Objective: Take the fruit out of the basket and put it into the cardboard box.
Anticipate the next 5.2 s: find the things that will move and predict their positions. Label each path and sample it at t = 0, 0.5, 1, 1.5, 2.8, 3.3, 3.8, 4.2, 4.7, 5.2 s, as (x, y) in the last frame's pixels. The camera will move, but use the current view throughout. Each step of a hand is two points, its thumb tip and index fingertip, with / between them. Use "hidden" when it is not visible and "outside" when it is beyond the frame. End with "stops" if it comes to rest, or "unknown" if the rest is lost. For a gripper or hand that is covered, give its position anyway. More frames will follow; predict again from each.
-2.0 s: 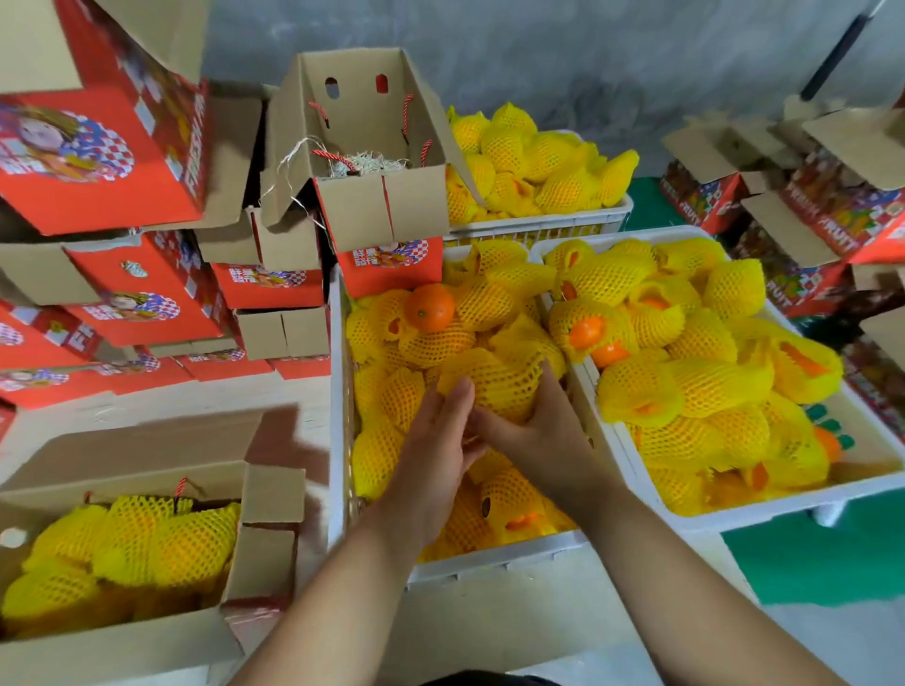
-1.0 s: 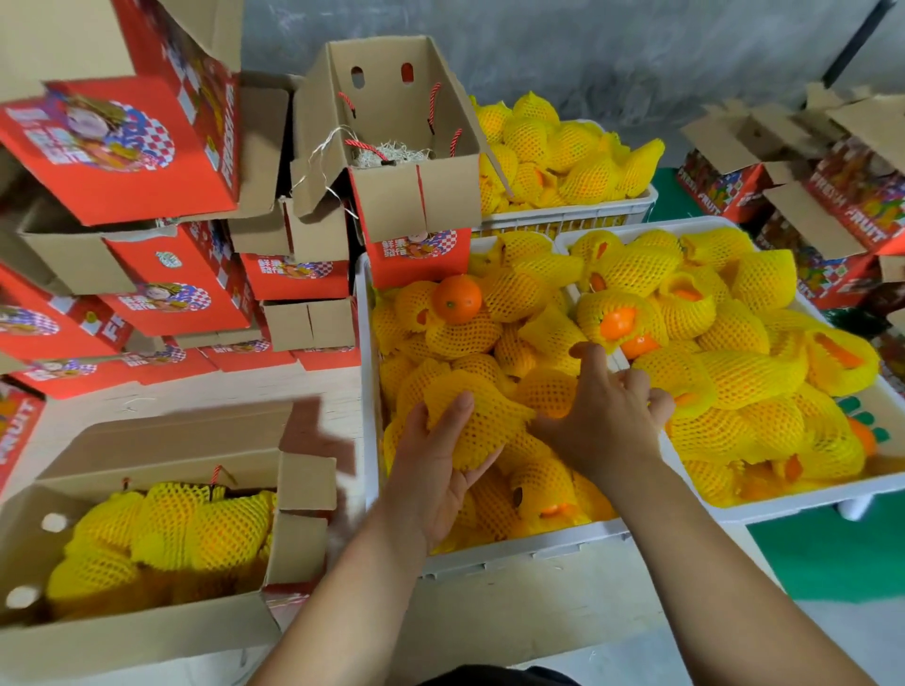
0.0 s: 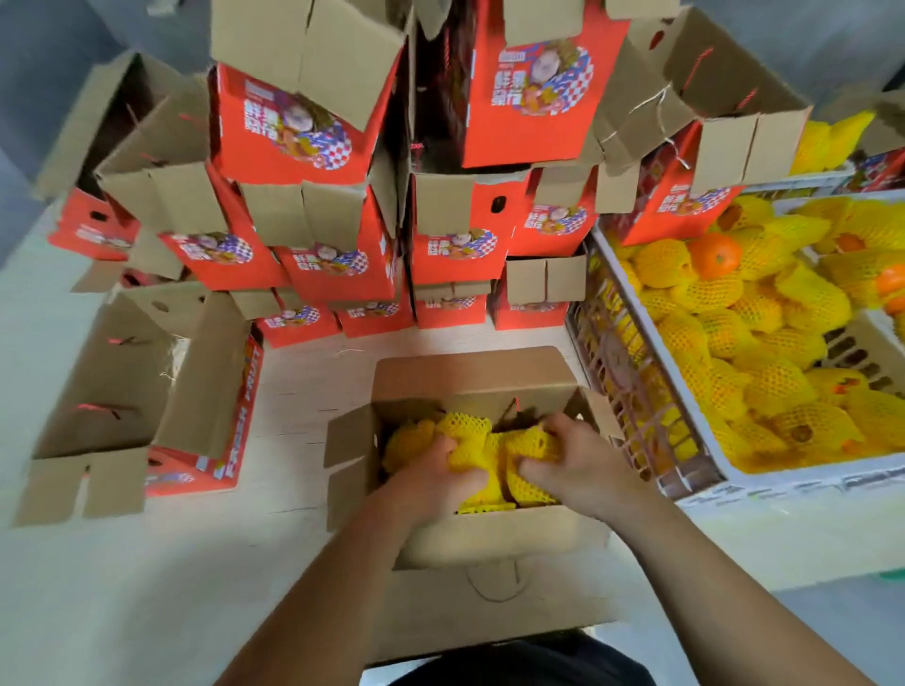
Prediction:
fruit in yellow foam net: (474, 470) (479, 483) (479, 488) (477, 489) (480, 489) (471, 490) stops
fruit in yellow foam net: (532, 464) (529, 473) (525, 476) (533, 483) (524, 484) (544, 477) (564, 469) stops
fruit in yellow foam net: (812, 297) (812, 297) (812, 297) (812, 297) (812, 297) (812, 297) (812, 297) (805, 295) (818, 347) (808, 351)
left hand: (490, 469)/(462, 446) (483, 451)/(465, 469) (480, 467)/(478, 451) (485, 475)/(468, 475) (483, 470)/(476, 472) (603, 417)/(613, 415) (773, 373)/(760, 372) (750, 385)/(751, 381) (778, 379)/(794, 352) (826, 352)/(777, 344)
right hand: (516, 465)/(526, 437) (521, 478)/(539, 435) (509, 500)/(531, 437) (493, 475)/(526, 412) (531, 487)/(521, 483) (613, 406)/(600, 397) (832, 356)/(831, 336) (828, 311)/(814, 283) (825, 362)/(808, 327) (813, 387)/(802, 325)

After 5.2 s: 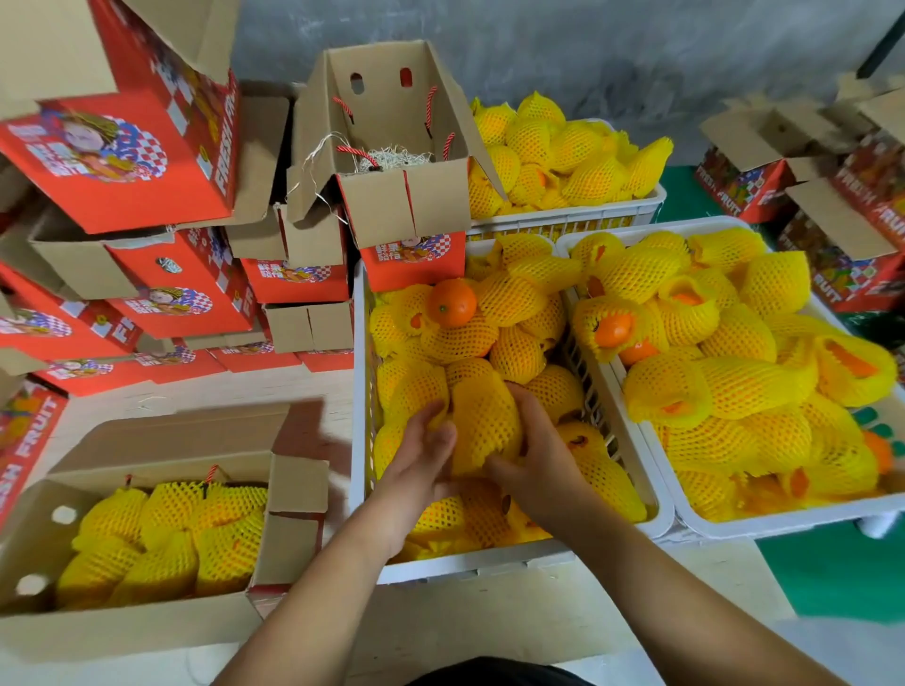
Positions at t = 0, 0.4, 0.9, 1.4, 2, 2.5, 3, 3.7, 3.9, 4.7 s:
fruit in yellow foam net: (484, 417) (434, 419) (439, 428) (273, 444) (87, 513) (87, 529) (94, 525) (86, 541) stops
fruit in yellow foam net: hidden (501, 434) (499, 411) (353, 433) (152, 498) (164, 518) (148, 526) (155, 533) stops
fruit in yellow foam net: hidden hidden hidden hidden hidden hidden hidden (418, 396) (418, 396) (408, 415)
left hand: (466, 426)/(460, 408) (434, 414)/(412, 390) (473, 424)/(437, 394) (264, 429)/(280, 410) (86, 494)/(91, 475) (107, 550)/(99, 511) (110, 548)/(111, 497) (324, 473)/(337, 473) (402, 450)/(415, 442) (362, 450)/(361, 419)
right hand: (478, 460)/(496, 386) (476, 461)/(513, 413) (470, 432)/(505, 386) (323, 451)/(360, 396) (100, 516)/(144, 478) (110, 533)/(183, 503) (109, 533)/(155, 522) (346, 479)/(332, 472) (433, 478)/(432, 433) (390, 478)/(407, 410)

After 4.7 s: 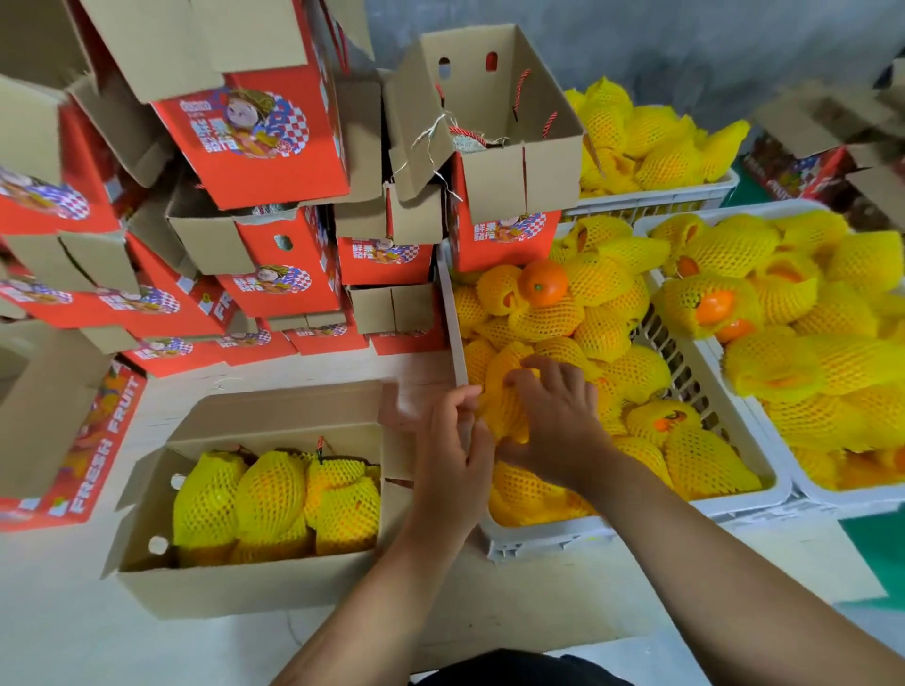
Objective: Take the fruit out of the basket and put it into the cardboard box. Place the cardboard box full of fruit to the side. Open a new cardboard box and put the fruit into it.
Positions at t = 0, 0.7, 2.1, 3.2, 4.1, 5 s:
open cardboard fruit box: (262, 502) (262, 502) (209, 555) outside outside outside
open cardboard fruit box: (59, 424) (59, 424) (59, 424) (59, 424) (24, 416) (277, 473)
fruit in yellow foam net: (506, 389) (356, 396) (239, 514) (239, 514) (239, 514) hidden
left hand: (478, 418)/(477, 389) (353, 417)/(353, 376) (6, 584)/(33, 544) outside outside (180, 535)/(202, 491)
right hand: (496, 447)/(508, 384) (338, 392)/(351, 382) (254, 526)/(275, 479) outside outside (345, 477)/(355, 447)

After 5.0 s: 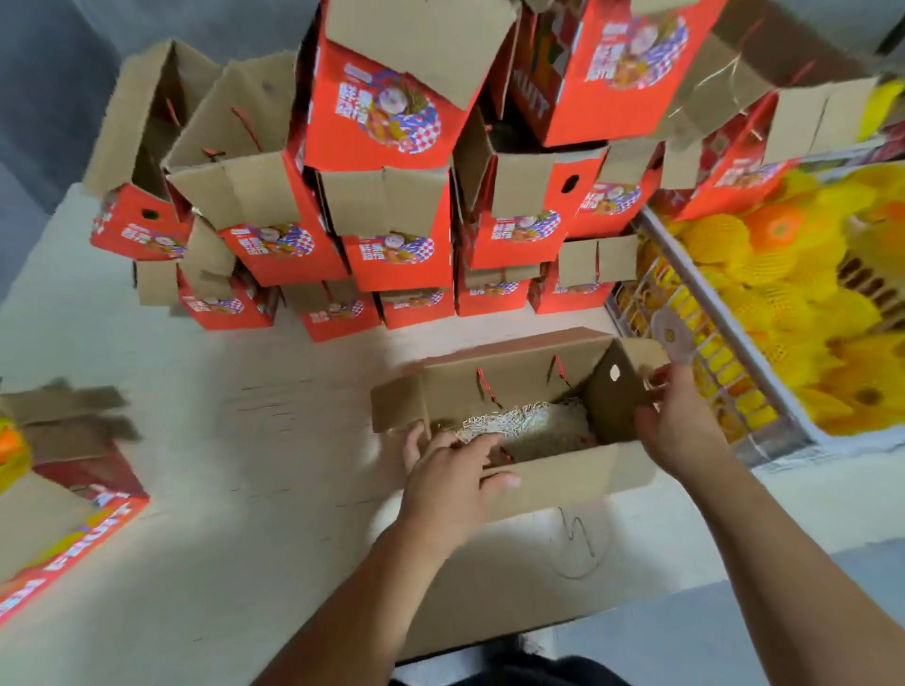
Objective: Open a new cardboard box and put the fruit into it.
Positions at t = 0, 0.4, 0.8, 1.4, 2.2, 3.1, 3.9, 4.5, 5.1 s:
open cardboard fruit box: (523, 421) (528, 416) (573, 435) (580, 424) stops
fruit in yellow foam net: hidden (880, 392) (880, 392) (881, 380) (855, 313) (702, 315) (523, 417) (500, 435) (500, 435)
fruit in yellow foam net: hidden hidden hidden hidden hidden (774, 316) (564, 416) (557, 422) (550, 428)
left hand: (519, 470)/(499, 434) (528, 473)/(519, 466) (633, 414)/(630, 398) (818, 349)/(810, 345) (885, 310)/(809, 301) (708, 307)/(705, 305) (547, 410)/(499, 409) (614, 360)/(619, 357) (797, 335)/(797, 318)
right hand: (645, 411)/(648, 384) (658, 418)/(645, 429) (715, 402)/(698, 393) (871, 417)/(858, 373) (869, 302)/(850, 265) (791, 311)/(790, 291) (572, 415)/(571, 405) (630, 373)/(607, 355) (777, 369)/(765, 326)

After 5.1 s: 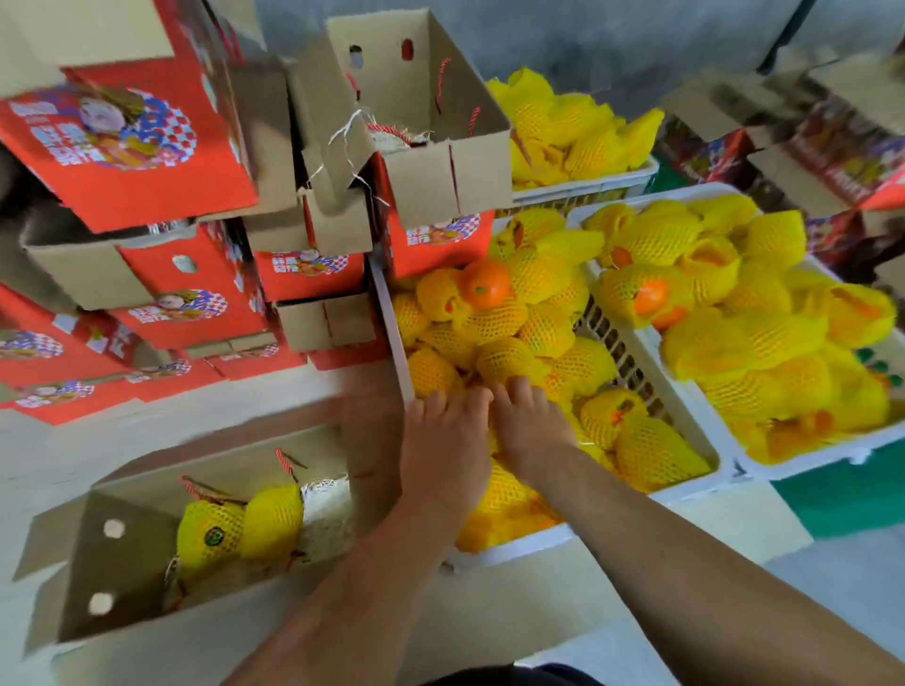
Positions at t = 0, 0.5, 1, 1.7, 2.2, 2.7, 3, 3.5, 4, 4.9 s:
fruit in yellow foam net: hidden (495, 396) (472, 391) (339, 409) (181, 508) (232, 509) (248, 518) (231, 549) (199, 569) (199, 569)
fruit in yellow foam net: hidden hidden (508, 363) (392, 408) (283, 509) (297, 506) (304, 505) (316, 503) stops
left hand: (477, 413)/(488, 390) (520, 422)/(474, 358) (518, 405)/(446, 357) (267, 377)/(319, 374) (119, 489)/(120, 480) (173, 488)/(182, 489) (32, 489)/(127, 473) (127, 505)/(147, 501) (371, 416)/(376, 415) (502, 416)/(475, 412)
right hand: (499, 438)/(488, 390) (539, 355)/(510, 361) (512, 394)/(530, 347) (371, 404)/(407, 376) (249, 514)/(279, 488) (142, 510)/(171, 509) (168, 541)/(217, 510) (160, 568)/(164, 571) (389, 427)/(379, 445) (570, 405)/(591, 360)

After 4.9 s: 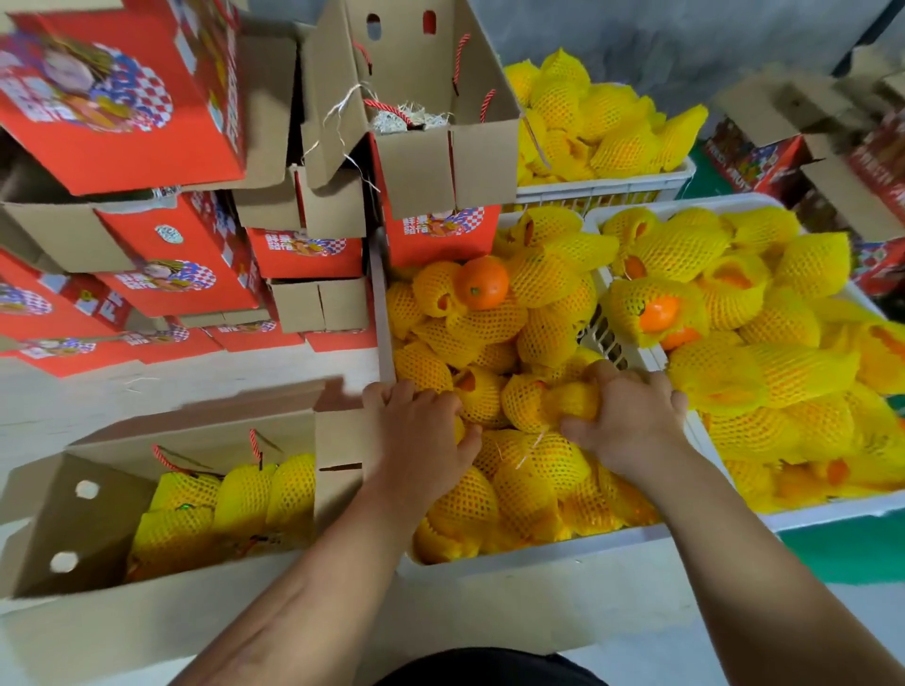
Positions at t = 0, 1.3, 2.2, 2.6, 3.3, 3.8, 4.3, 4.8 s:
fruit in yellow foam net: (441, 424) (460, 405) (254, 440) (177, 452) (244, 527) (236, 535) stops
fruit in yellow foam net: hidden (621, 475) (291, 486) (192, 492) (259, 538) (272, 534) (285, 529) (285, 529)
bare orange: (481, 281) (481, 281) (481, 281) (481, 281) (481, 281) (481, 281) (481, 281) (479, 324)
left hand: (481, 425)/(456, 416) (491, 426)/(438, 351) (222, 412)/(243, 400) (137, 440)/(166, 431) (209, 538)/(226, 535) (352, 430)/(366, 428) (465, 414)/(470, 395) (486, 405)/(437, 325)
right hand: (556, 422)/(586, 376) (602, 469)/(580, 371) (266, 432)/(283, 437) (198, 452)/(175, 452) (264, 525)/(267, 530) (346, 437)/(332, 422) (503, 368)/(514, 318) (456, 351)/(482, 300)

